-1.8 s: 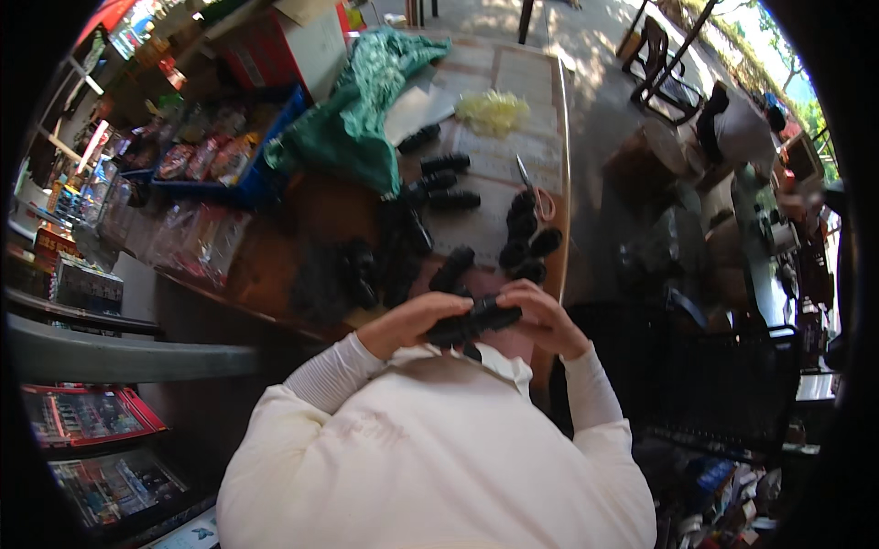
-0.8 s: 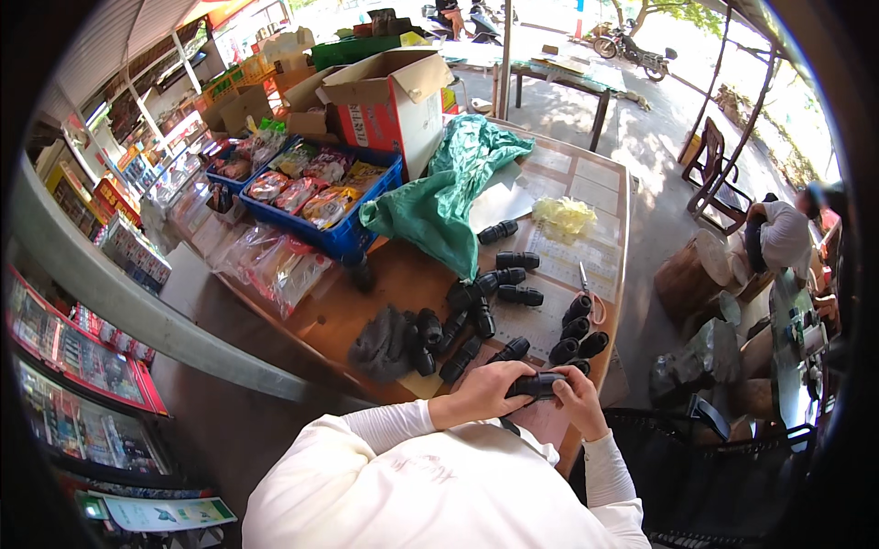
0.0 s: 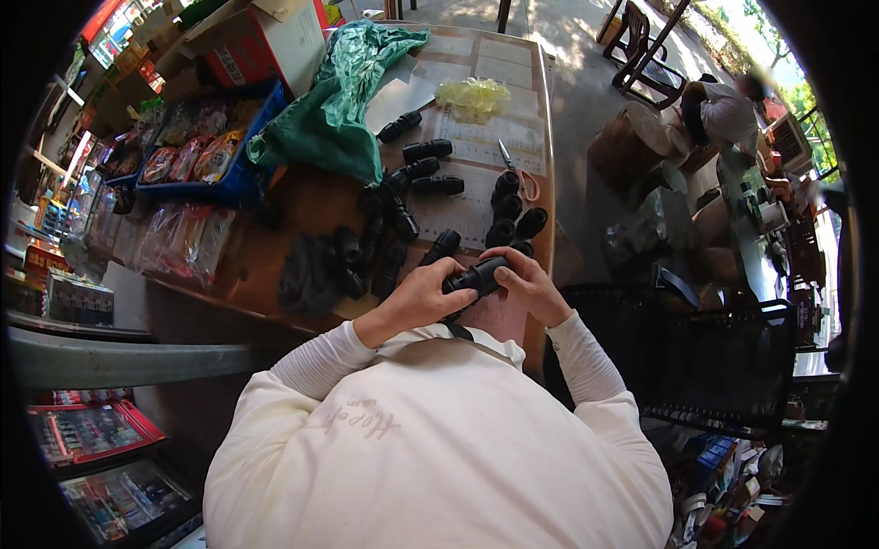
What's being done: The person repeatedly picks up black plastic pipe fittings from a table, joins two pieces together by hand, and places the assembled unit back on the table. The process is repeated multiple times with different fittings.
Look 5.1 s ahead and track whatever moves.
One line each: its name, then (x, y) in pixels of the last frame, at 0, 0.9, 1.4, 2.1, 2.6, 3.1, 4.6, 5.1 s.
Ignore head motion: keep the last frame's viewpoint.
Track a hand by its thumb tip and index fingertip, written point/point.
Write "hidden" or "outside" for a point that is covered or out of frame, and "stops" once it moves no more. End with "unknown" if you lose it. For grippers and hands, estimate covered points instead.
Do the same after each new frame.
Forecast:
black pipe fitting body: (479, 276) (484, 288) (487, 291) (492, 295) (491, 299) (489, 299) (483, 302) (461, 254)
black pipe fitting cap nut: (455, 287) (451, 307) (456, 309) (461, 314) (459, 316) (458, 316) (451, 317) (434, 225)
left hand: (470, 295)/(462, 279) (475, 276)/(483, 292) (477, 275)/(488, 295) (484, 282)/(492, 300) (485, 289)/(487, 296) (485, 294)/(484, 297) (478, 290)/(479, 295) (446, 252)/(453, 225)
right hand: (494, 272)/(483, 258) (515, 286)/(501, 246) (520, 292)/(512, 263) (525, 292)/(506, 258) (526, 285)/(510, 268) (528, 271)/(511, 278) (504, 303)/(493, 272) (472, 277)/(474, 251)

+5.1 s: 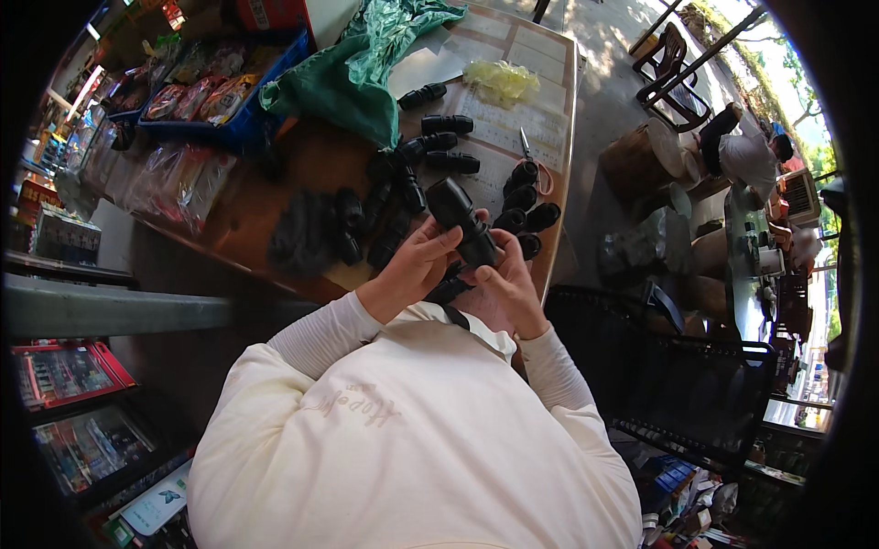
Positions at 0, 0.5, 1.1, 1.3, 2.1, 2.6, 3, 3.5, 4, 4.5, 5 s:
black pipe fitting body: (471, 236) (461, 257) (459, 263) (461, 261) (473, 271) (481, 257) (479, 256) (480, 252) (486, 267) (474, 254) (480, 261)
black pipe fitting cap nut: (448, 202) (494, 255) (492, 263) (493, 262) (505, 259) (510, 249) (510, 254) (505, 245) (517, 253) (503, 244) (501, 253)
left hand: (457, 231)/(466, 205) (467, 280)/(466, 237) (465, 282)/(463, 246) (469, 283)/(466, 247) (479, 275)/(483, 277) (491, 270)/(488, 237) (490, 268)/(490, 251) (493, 261)/(481, 241) (495, 273)/(497, 273) (485, 270)/(479, 251) (487, 275)/(480, 249)
right hand: (479, 262)/(484, 235) (491, 256)/(493, 238) (489, 256)/(488, 260) (491, 253)/(490, 261) (511, 235)/(503, 253) (516, 221)/(513, 248) (520, 224)/(512, 243) (506, 217)/(500, 235) (501, 245)/(502, 242) (498, 246)/(497, 236) (502, 232)/(502, 242)

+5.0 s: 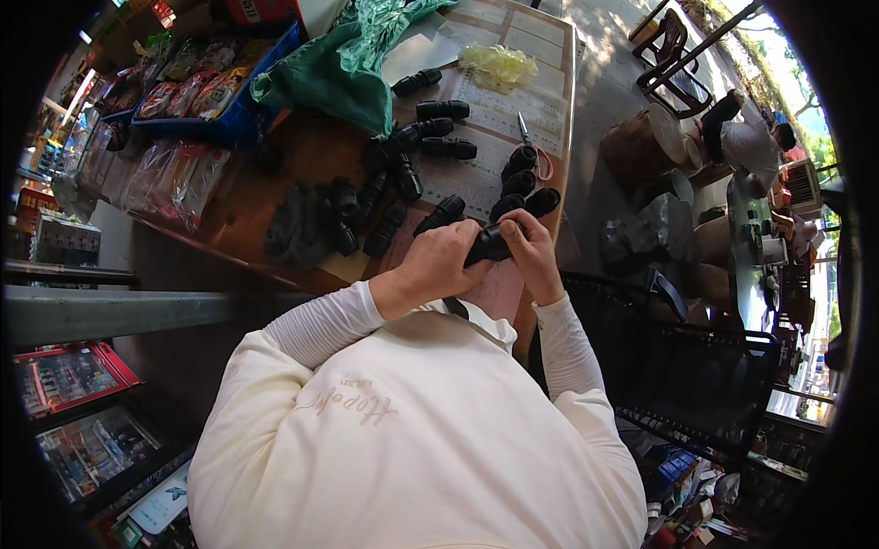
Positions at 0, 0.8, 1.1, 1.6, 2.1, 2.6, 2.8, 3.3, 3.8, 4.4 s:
black pipe fitting body: (478, 248) (462, 233) (458, 242) (469, 247) (457, 249) (460, 217) (467, 225) (463, 278) (453, 277) (470, 225)
black pipe fitting cap nut: (500, 240) (496, 230) (466, 241) (478, 246) (462, 244) (482, 205) (490, 217) (495, 242) (495, 232) (491, 213)
left hand: (485, 263)/(478, 237) (473, 247)/(472, 210) (477, 250)/(469, 215) (488, 263)/(483, 230) (481, 275)/(480, 252) (487, 245)/(473, 223) (475, 241)/(464, 221) (489, 288)/(488, 278) (467, 291)/(481, 286) (477, 240)/(469, 222)
right hand: (500, 219)/(500, 229) (466, 241)/(500, 214) (439, 239)/(476, 219) (447, 248)/(480, 228) (443, 249)/(477, 232) (493, 217)/(499, 167) (476, 206)/(492, 204) (493, 213)/(503, 218) (484, 235)/(480, 219) (474, 204)/(490, 200)

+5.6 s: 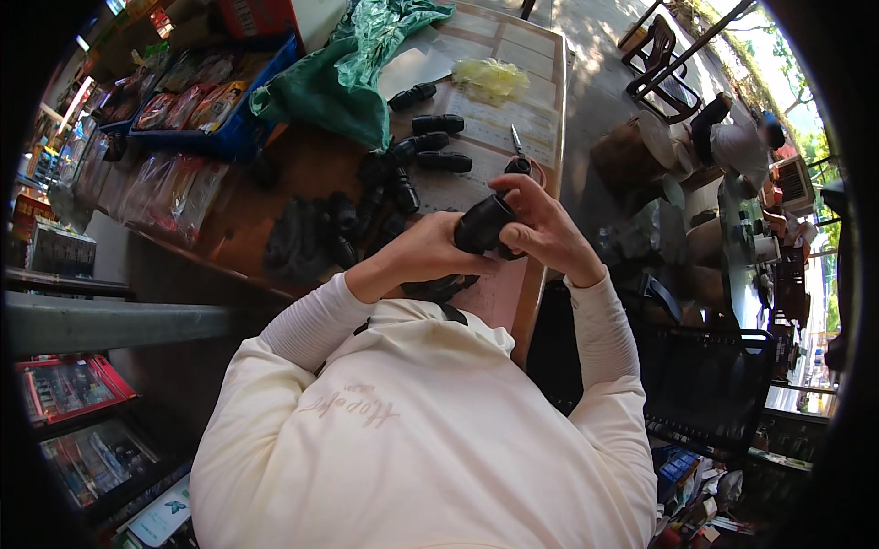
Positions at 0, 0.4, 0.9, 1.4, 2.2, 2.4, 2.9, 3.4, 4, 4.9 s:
black pipe fitting body: (464, 239) (436, 297) (468, 251) (470, 251) (468, 262) (440, 299) (462, 263) (452, 273) (427, 301) (441, 301)
black pipe fitting cap nut: (485, 222) (488, 260) (489, 239) (493, 237) (489, 250) (495, 257) (501, 234) (494, 248) (471, 267) (461, 255)
left hand: (494, 274)/(482, 258) (443, 272)/(468, 306) (489, 280)/(478, 259) (497, 278)/(479, 254) (495, 290)/(478, 267) (466, 266)/(481, 305) (478, 300)/(479, 258) (469, 305)/(474, 255) (439, 318)/(452, 293) (450, 312)/(465, 277)
right hand: (494, 231)/(493, 194) (484, 282)/(473, 243) (485, 228)/(490, 221) (490, 238)/(494, 219) (490, 251)/(490, 231) (505, 276)/(482, 225) (527, 238)/(508, 201) (524, 246)/(498, 219) (497, 266)/(472, 234) (466, 283)/(467, 262)

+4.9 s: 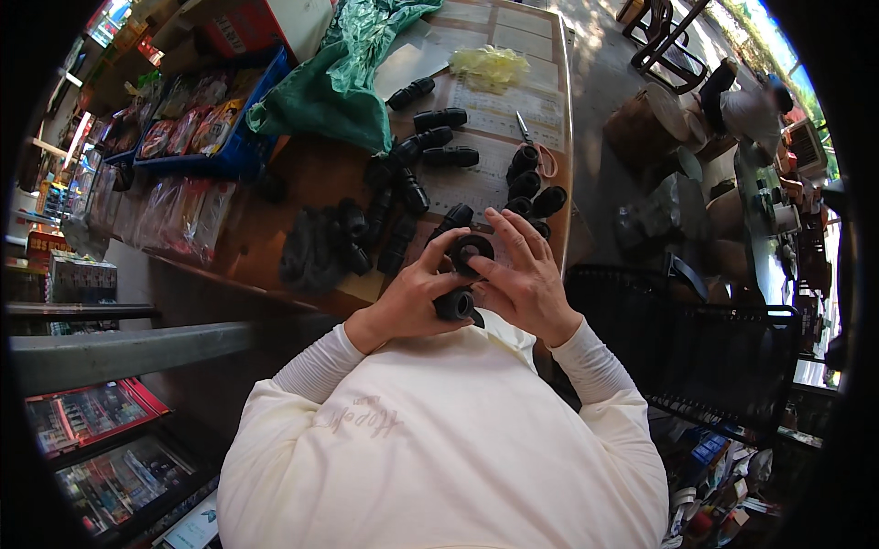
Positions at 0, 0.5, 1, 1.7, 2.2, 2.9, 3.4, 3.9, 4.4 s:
black pipe fitting body: (455, 303) (454, 303) (449, 297) (442, 286) (452, 302) (454, 291) (449, 287) (444, 301) (449, 298)
black pipe fitting cap nut: (471, 255) (472, 254) (468, 246) (473, 242) (496, 258) (495, 271) (483, 275) (489, 276) (492, 268)
left hand: (466, 313)/(477, 277) (462, 313)/(479, 277) (466, 318)/(481, 273) (462, 322)/(481, 272) (469, 322)/(482, 293) (464, 315)/(455, 275) (469, 308)/(456, 274) (468, 286)/(472, 288) (475, 280)/(481, 269)
right hand: (478, 283)/(478, 263) (475, 287)/(480, 261) (475, 291)/(478, 258) (499, 257)/(485, 214) (519, 257)/(479, 237) (521, 271)/(495, 243) (498, 289)/(491, 249) (503, 282)/(496, 247) (504, 262)/(505, 249)

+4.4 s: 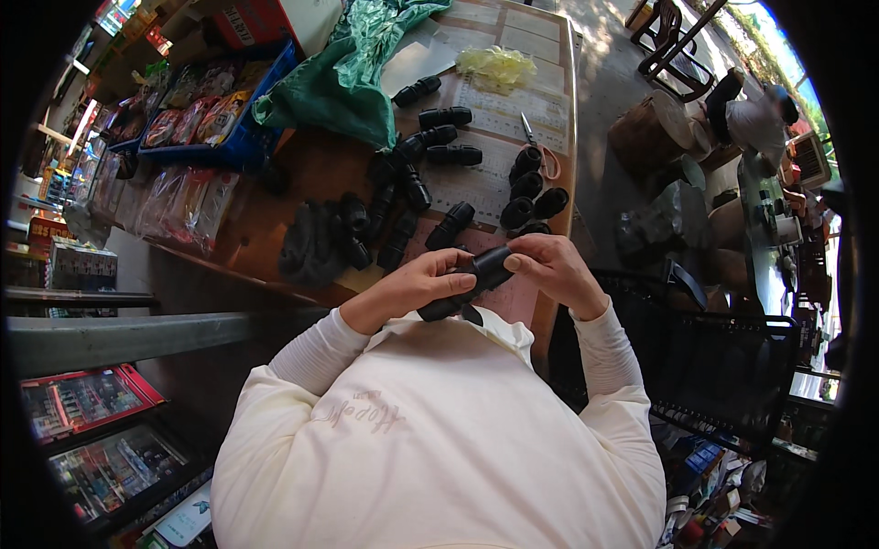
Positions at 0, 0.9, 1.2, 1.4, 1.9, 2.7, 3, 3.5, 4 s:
black pipe fitting body: (448, 295) (450, 304) (457, 301) (456, 300) (464, 273) (473, 267) (453, 295) (464, 277) (468, 271)
black pipe fitting cap nut: (492, 266) (502, 280) (505, 273) (504, 269) (498, 262) (507, 258) (501, 270) (511, 260) (508, 264)
left hand: (474, 277)/(481, 267) (482, 277)/(498, 271) (483, 269)/(499, 276) (482, 264)/(501, 266) (481, 292)/(478, 224) (489, 289)/(488, 217) (485, 285)/(496, 251) (466, 246)/(484, 269) (474, 280)/(476, 275)
right hand: (504, 261)/(506, 248) (510, 298)/(496, 258) (510, 275)/(502, 252) (511, 270)/(505, 253) (500, 265)/(499, 256) (493, 265)/(496, 242) (501, 283)/(491, 248) (508, 278)/(501, 245) (499, 277)/(501, 247)

